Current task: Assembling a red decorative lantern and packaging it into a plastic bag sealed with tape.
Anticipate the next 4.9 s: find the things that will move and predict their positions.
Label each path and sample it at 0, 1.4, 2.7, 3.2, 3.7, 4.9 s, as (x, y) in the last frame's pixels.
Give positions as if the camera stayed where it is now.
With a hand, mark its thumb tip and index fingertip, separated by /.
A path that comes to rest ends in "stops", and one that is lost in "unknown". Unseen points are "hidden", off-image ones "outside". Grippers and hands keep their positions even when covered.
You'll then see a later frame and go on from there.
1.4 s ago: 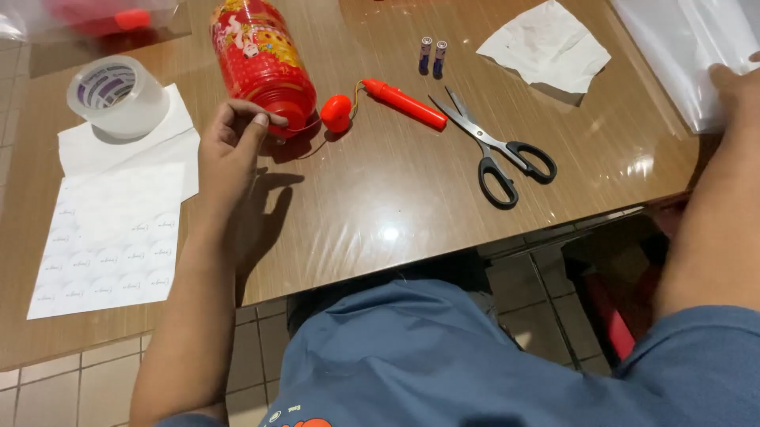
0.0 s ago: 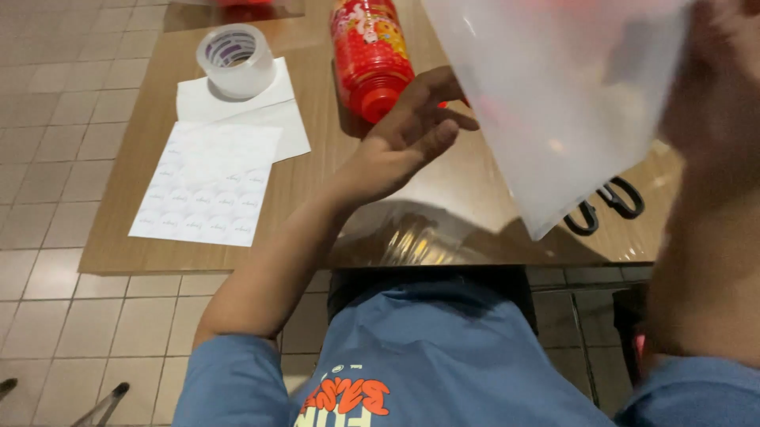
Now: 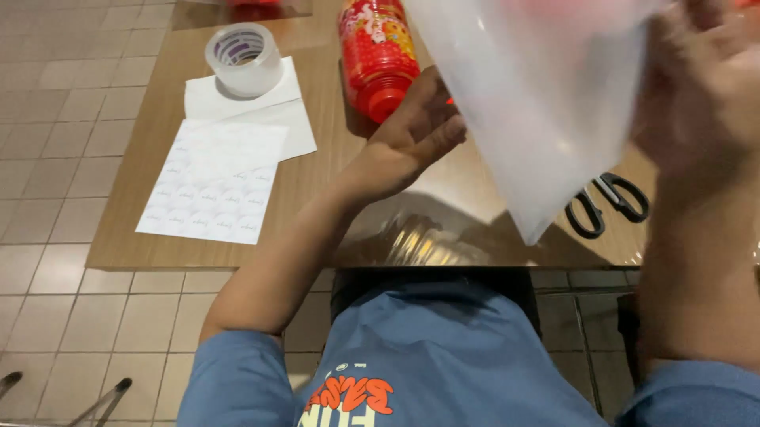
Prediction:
clear plastic bag: (540, 95) (410, 155) (431, 167) (395, 167) (395, 174) (332, 173)
left hand: (464, 124)/(471, 66) (298, 40)/(350, 50) (395, 108)/(381, 95) (436, 247)/(427, 229) (350, 203)/(345, 193) (280, 172)/(277, 185)
right hand: (661, 10)/outside (558, 129)/(507, 125) (513, 174)/(516, 185) (461, 216)/(483, 229) (469, 223)/(499, 249) (408, 134)/(414, 124)

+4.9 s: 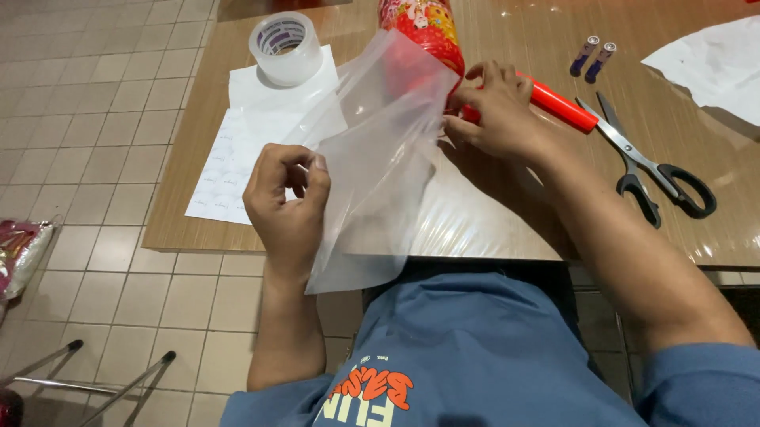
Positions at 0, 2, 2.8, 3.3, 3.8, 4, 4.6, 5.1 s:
clear plastic bag: (368, 160) (422, 102) (444, 68) (426, 22) (463, 79) stops
red decorative lantern with attached handle: (423, 42) (640, 114) (543, 138) (681, 82) (537, 16) outside (532, 29) (521, 45)
left hand: (318, 159)/(315, 172) (498, 72)/(490, 83) (555, 63)/(547, 65) (479, 64)/(473, 62) (578, 191)/(576, 160) (551, 202)/(549, 194) (449, 122)/(477, 136) (431, 141)/(467, 143)
right hand: (443, 121)/(449, 111) outside/(729, 94) (564, 170)/(547, 189) outside/(753, 179) unknown

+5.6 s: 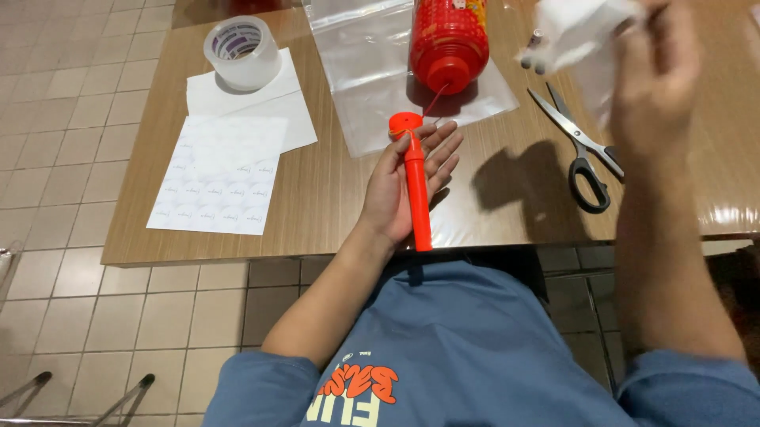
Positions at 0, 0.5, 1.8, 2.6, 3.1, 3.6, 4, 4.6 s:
red decorative lantern with attached handle: (450, 39) (454, 34) (447, 44) (422, 40) (443, 38) (460, 50) (456, 44) (433, 58)
white tissue: (582, 33) (401, 187) (430, 197) (432, 247) (403, 126) (388, 146) (404, 134) (452, 60)
left hand: (409, 136)/(434, 129) (406, 138)/(441, 126) (423, 118)/(457, 124) (372, 124)/(388, 139) (409, 153)/(413, 163) (424, 170)/(436, 181) (440, 149)/(442, 183) (435, 151)/(450, 165)
right hand: (621, 34)/(608, 24) (418, 185)/(404, 175) (439, 177)/(428, 208) (438, 263)/(447, 255) (455, 124)/(454, 109) (424, 134)/(415, 123) (415, 107)/(421, 130) (494, 35)/(481, 22)

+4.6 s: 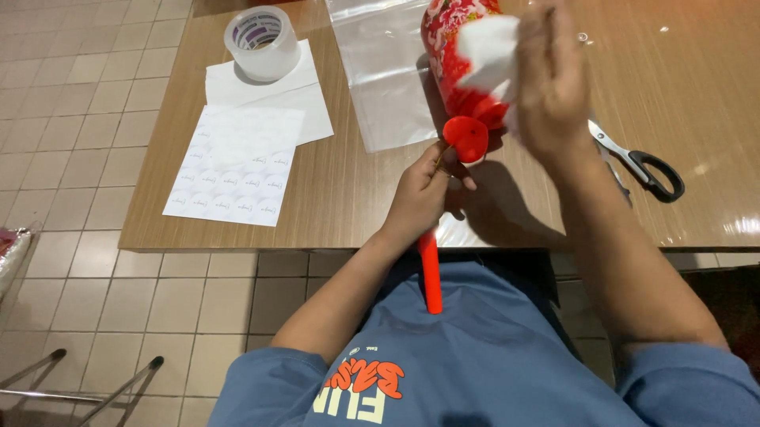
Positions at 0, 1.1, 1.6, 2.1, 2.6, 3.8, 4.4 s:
red decorative lantern with attached handle: (457, 53) (481, 53) (478, 61) (472, 45) (458, 61) (445, 65) (457, 71)
white tissue: (489, 57) (474, 137) (512, 159) (452, 88) (527, 138) (509, 159) (491, 158)
left hand: (454, 150)/(468, 164) (470, 148)/(466, 151) (497, 162)/(494, 159) (422, 113)/(416, 112) (529, 181)/(514, 176) (521, 170)/(512, 142) (506, 182)/(497, 171)
right hand: (524, 32)/(510, 18) (514, 84)/(480, 80) (542, 142)/(493, 140) (587, 125)/(515, 136) (568, 125)/(511, 149) (536, 137)/(461, 141) (551, 124)/(496, 146)

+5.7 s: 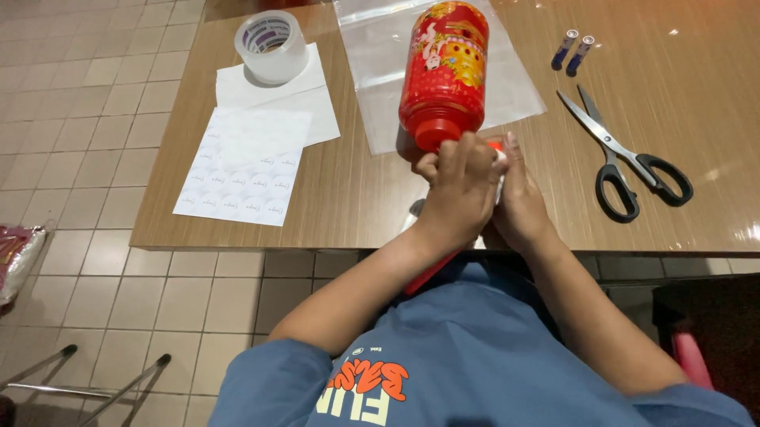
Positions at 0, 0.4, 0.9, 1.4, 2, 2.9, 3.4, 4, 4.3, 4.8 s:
white tissue: (499, 172) (483, 173) (501, 166) (490, 183) (488, 166) (505, 177) (458, 140) (466, 128) (461, 140) (453, 159)
left hand: (502, 163)/(491, 156) (489, 144)/(477, 144) (507, 166)/(493, 165) (487, 158)/(479, 154) (493, 151)/(485, 142) (505, 160)/(495, 160) (462, 113)/(453, 115) (502, 171)/(495, 158) (493, 158)/(483, 154) (463, 137)/(458, 142)
right hand: (523, 156)/(485, 161) (507, 152)/(466, 157) (523, 144)/(480, 150) (521, 136)/(480, 158) (512, 151)/(469, 152) (535, 135)/(486, 152) (483, 182)/(476, 153) (486, 180)/(483, 160) (480, 180)/(482, 153) (477, 186)/(495, 156)

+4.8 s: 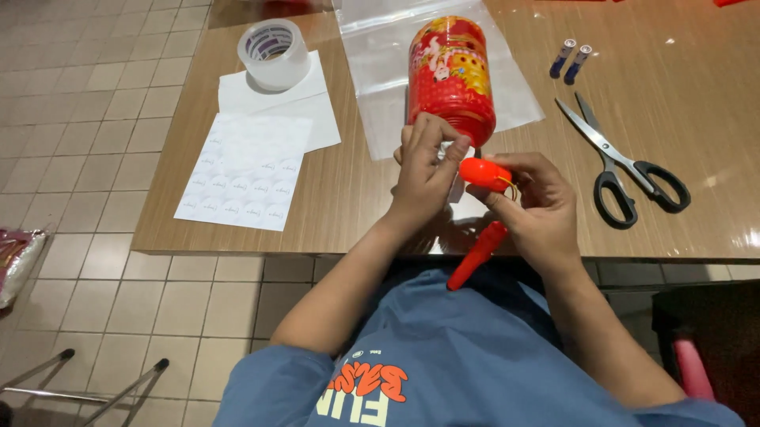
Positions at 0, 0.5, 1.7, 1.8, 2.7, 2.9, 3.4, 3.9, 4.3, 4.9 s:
red decorative lantern with attached handle: (451, 77) (454, 75) (459, 62) (458, 63) (458, 62) (458, 63) (461, 65) (459, 67) (445, 67) (437, 67)
white tissue: (454, 160) (439, 166) (489, 176) (490, 175) (488, 170) (494, 176) (452, 175) (463, 210) (501, 178) (478, 173)
left hand: (464, 139)/(459, 143) (451, 141)/(445, 146) (502, 159)/(488, 157) (501, 158)/(485, 157) (498, 158)/(486, 157) (502, 165)/(490, 159) (458, 133)/(448, 142) (476, 160)/(478, 173) (490, 174)/(491, 158) (482, 159)/(478, 152)
right hand: (477, 187)/(495, 157) (480, 185)/(490, 156) (484, 201)/(510, 156) (486, 200)/(515, 155) (486, 199)/(517, 154) (490, 199)/(519, 157) (498, 191)/(528, 150) (486, 177)/(497, 153) (480, 187)/(498, 155) (491, 182)/(497, 151)

